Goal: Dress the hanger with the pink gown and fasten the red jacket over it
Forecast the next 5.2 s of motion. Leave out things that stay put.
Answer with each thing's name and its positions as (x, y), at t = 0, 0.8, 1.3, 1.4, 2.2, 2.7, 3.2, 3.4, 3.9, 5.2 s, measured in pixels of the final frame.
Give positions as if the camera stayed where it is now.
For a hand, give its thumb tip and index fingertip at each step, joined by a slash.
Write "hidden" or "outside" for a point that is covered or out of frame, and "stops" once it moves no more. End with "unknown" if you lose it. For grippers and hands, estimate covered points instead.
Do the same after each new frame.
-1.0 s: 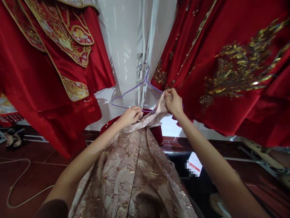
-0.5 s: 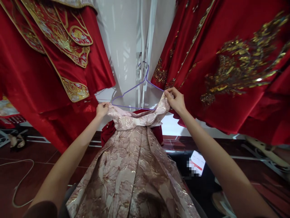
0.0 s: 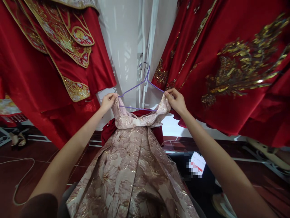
pink brocade gown: (134, 167) (135, 167) (135, 167) (135, 166) (133, 165) (134, 181) stops
red velvet jacket: (108, 131) (107, 123) (126, 107) (124, 111) (138, 104) (144, 104) (142, 106) (142, 110) (142, 115) (143, 119)
left hand: (117, 96)/(119, 97) (108, 110)/(108, 111) (143, 80)/(141, 83) (143, 87)/(140, 88) (132, 97)/(129, 98) (132, 98)/(130, 100) (134, 100)/(131, 101) (134, 99)/(131, 101) (142, 101)/(140, 103) (144, 114)/(143, 115)
right hand: (166, 93)/(166, 95) (165, 94)/(165, 96) (163, 96)/(163, 98) (163, 93)/(165, 98) (160, 92)/(165, 86) (185, 98)/(188, 92) (170, 99)/(173, 100) (147, 101)/(148, 99) (147, 107)/(149, 105) (146, 112)/(145, 106)

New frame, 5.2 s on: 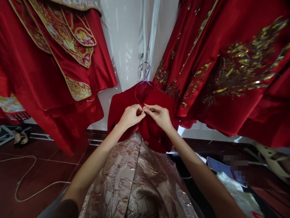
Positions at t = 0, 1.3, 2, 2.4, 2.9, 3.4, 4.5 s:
left hand: (144, 114)/(143, 114) (132, 118)/(142, 117) (143, 128)/(143, 126) (131, 124)/(130, 122) (134, 126)/(133, 126) (137, 127)/(136, 126) (126, 120)/(125, 117)
right hand: (146, 112)/(145, 106) (149, 127)/(147, 126) (149, 129)/(150, 128) (147, 128)/(148, 129) (140, 134)/(138, 129) (137, 132)/(137, 125) (134, 126)/(135, 124)

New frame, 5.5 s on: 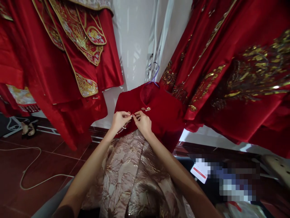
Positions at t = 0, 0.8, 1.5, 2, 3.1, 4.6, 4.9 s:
left hand: (131, 117)/(131, 116) (130, 137)/(126, 124) (126, 129)/(114, 116) (124, 129)/(120, 119) (133, 135)/(133, 131) (134, 137)/(134, 135) (133, 138)/(132, 133)
right hand: (134, 116)/(135, 115) (144, 134)/(142, 133) (144, 134)/(143, 131) (141, 136)/(145, 135) (141, 135)/(139, 131) (138, 134)/(136, 131) (138, 137)/(136, 130)

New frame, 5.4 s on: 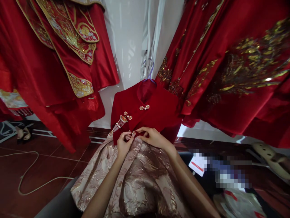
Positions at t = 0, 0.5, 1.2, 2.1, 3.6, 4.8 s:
red velvet jacket: (145, 115) (145, 115) (145, 116) (146, 115) (153, 117) (151, 96)
left hand: (134, 136)/(131, 134) (133, 136)/(130, 135) (133, 137)/(132, 134) (130, 122)/(133, 125) (148, 110)/(147, 108) (117, 95)/(116, 88)
right hand: (139, 138)/(136, 132) (135, 139)/(134, 132) (134, 139)/(135, 132) (142, 137)/(142, 134) (160, 140)/(157, 137) (168, 99)/(174, 99)

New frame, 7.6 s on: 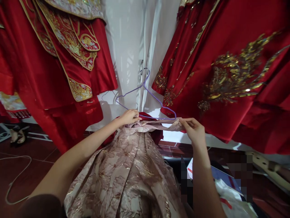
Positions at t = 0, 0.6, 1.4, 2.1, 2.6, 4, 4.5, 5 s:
red velvet jacket: (146, 117) (146, 117) (146, 117) (146, 117) (106, 130) (137, 109) (141, 110) (141, 114)
left hand: (142, 119)/(137, 120) (147, 121)/(143, 122) (111, 105)/(112, 109) (118, 98)/(118, 97) (110, 120)/(109, 121) (129, 99)/(128, 99) (130, 100)/(130, 99) (129, 107)/(128, 104)
right hand: (181, 120)/(182, 121) (167, 100)/(169, 102) (166, 98)/(167, 100) (165, 98)/(166, 100) (166, 98)/(166, 101) (160, 99)/(161, 95) (170, 106)/(176, 104) (148, 113)/(153, 113)

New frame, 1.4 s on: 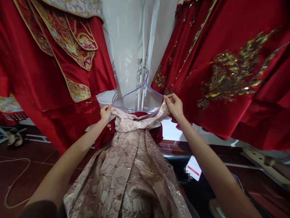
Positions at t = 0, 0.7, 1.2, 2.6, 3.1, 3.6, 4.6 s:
pink brocade gown: (130, 167) (131, 166) (130, 167) (130, 175) stops
red velvet jacket: (106, 133) (106, 133) (105, 130) (136, 108) (139, 109) (139, 114) (142, 120)
left hand: (110, 105)/(111, 109) (117, 98)/(117, 96) (109, 120)/(108, 121) (128, 98)/(127, 98) (130, 99)/(129, 98) (128, 106)/(127, 104) (138, 115)/(137, 114)
right hand: (165, 97)/(166, 99) (164, 97)/(165, 99) (165, 96)/(165, 100) (159, 97)/(160, 94) (169, 105)/(175, 103) (147, 112)/(153, 112) (142, 115)/(142, 113)

